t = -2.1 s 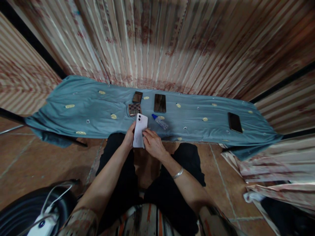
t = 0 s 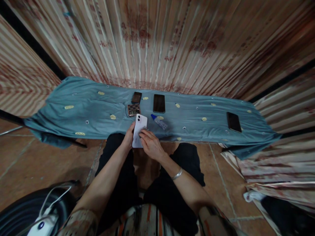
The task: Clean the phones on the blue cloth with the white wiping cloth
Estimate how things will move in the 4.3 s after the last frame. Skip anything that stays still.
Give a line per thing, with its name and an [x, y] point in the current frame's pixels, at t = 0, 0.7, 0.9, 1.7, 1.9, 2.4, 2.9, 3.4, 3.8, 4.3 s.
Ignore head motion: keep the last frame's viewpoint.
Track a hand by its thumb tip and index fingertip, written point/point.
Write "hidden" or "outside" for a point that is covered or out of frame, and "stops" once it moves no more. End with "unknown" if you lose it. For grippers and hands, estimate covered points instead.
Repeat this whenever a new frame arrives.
right hand: [141, 139]/[136, 134] [140, 140]/[135, 134] [140, 140]/[135, 137] [139, 140]/[134, 137] [139, 140]/[134, 134] [138, 140]/[134, 133] [138, 141]/[132, 136] [137, 142]/[131, 137] stops

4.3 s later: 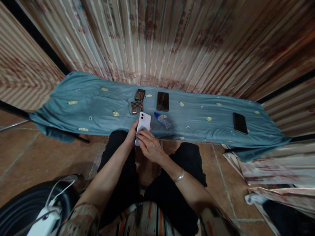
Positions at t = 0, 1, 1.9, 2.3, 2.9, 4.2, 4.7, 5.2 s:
white smartphone: [143, 128] [139, 125] [138, 125] [137, 124] [142, 129] [148, 125] [146, 121] [143, 115]
white wiping cloth: [140, 132] [138, 133] [143, 125] [141, 121] [147, 114] [146, 110] [144, 113] [145, 122]
left hand: [138, 120]/[149, 121] [131, 118]/[143, 118] [131, 116]/[143, 116] [131, 118]/[141, 116] [138, 119]/[145, 118] [148, 115]/[150, 120] [144, 112]/[147, 115] [141, 109]/[146, 114]
right hand: [139, 141]/[133, 136] [134, 147]/[129, 136] [139, 138]/[139, 127] [138, 131]/[139, 121] [145, 119]/[145, 111] [147, 120]/[144, 110] [147, 123]/[142, 116] [147, 129]/[142, 125]

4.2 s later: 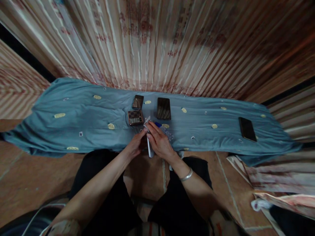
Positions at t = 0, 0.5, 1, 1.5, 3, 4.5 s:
white smartphone: [150, 140] [146, 134] [143, 126] [143, 126] [144, 130] [151, 145]
white wiping cloth: [147, 123] [145, 128] [145, 137] [147, 142] [152, 134] [152, 123]
left hand: [148, 128]/[150, 133] [144, 124]/[148, 127] [141, 121]/[146, 125] [138, 119]/[145, 122] [137, 121]/[150, 122] [149, 133]/[159, 136]
right hand: [148, 135]/[144, 123] [148, 140]/[142, 131] [149, 147]/[143, 142] [148, 146]/[145, 138] [152, 140]/[149, 136] [157, 130]/[150, 125]

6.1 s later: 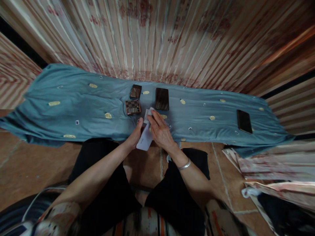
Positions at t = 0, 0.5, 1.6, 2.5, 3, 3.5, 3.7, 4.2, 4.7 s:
white smartphone: [147, 134] [147, 134] [147, 133] [144, 127] [144, 126] [141, 120] [138, 119] [138, 117] [141, 118]
white wiping cloth: [148, 115] [152, 116] [149, 115] [151, 113] [151, 114] [145, 121] [143, 124] [142, 126] [135, 128]
left hand: [143, 117]/[154, 118] [144, 119]/[155, 119] [145, 119]/[157, 121] [139, 116]/[150, 115] [139, 115]/[150, 115] [133, 111]/[145, 111] [130, 109]/[144, 109] [129, 108]/[145, 108] [131, 111]/[148, 110]
right hand: [152, 125]/[146, 117] [152, 126]/[144, 120] [155, 125]/[147, 113] [154, 126]/[150, 115] [154, 126]/[150, 115] [150, 131]/[144, 122] [149, 135]/[142, 125] [147, 135]/[140, 129] [140, 136]/[132, 130]

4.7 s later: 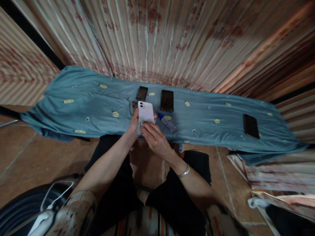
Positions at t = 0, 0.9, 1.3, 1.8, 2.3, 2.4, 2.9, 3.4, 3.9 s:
white smartphone: [146, 117] [151, 124] [151, 122] [151, 120] [154, 124] [155, 124] [150, 117] [149, 115] [149, 114]
white wiping cloth: [141, 127] [153, 112] [153, 108] [153, 113] [159, 108] [160, 108] [148, 116] [146, 120] [148, 118]
left hand: [138, 110]/[154, 110] [147, 115]/[155, 113] [147, 113]/[155, 110] [146, 111]/[156, 109] [151, 114]/[159, 115] [151, 114]/[159, 115] [144, 109]/[154, 108] [142, 108]/[156, 107] [140, 106]/[154, 106]
right hand: [144, 135]/[138, 128] [153, 122]/[149, 114] [154, 119]/[151, 109] [155, 122]/[150, 114] [160, 118]/[157, 109] [160, 118]/[157, 109] [149, 125]/[145, 117] [143, 132]/[142, 121] [146, 131]/[144, 120]

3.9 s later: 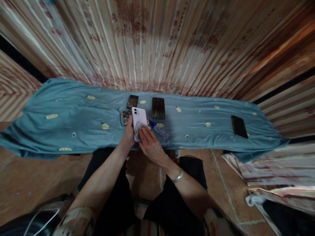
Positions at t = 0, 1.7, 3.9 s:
white smartphone: [140, 124] [139, 120] [147, 135]
white wiping cloth: [139, 128] [144, 141] [152, 119]
left hand: [131, 116]/[145, 115] [130, 115]/[136, 112] [144, 125]/[149, 122]
right hand: [139, 141]/[136, 130] [145, 136]/[148, 136] [151, 129]/[151, 120]

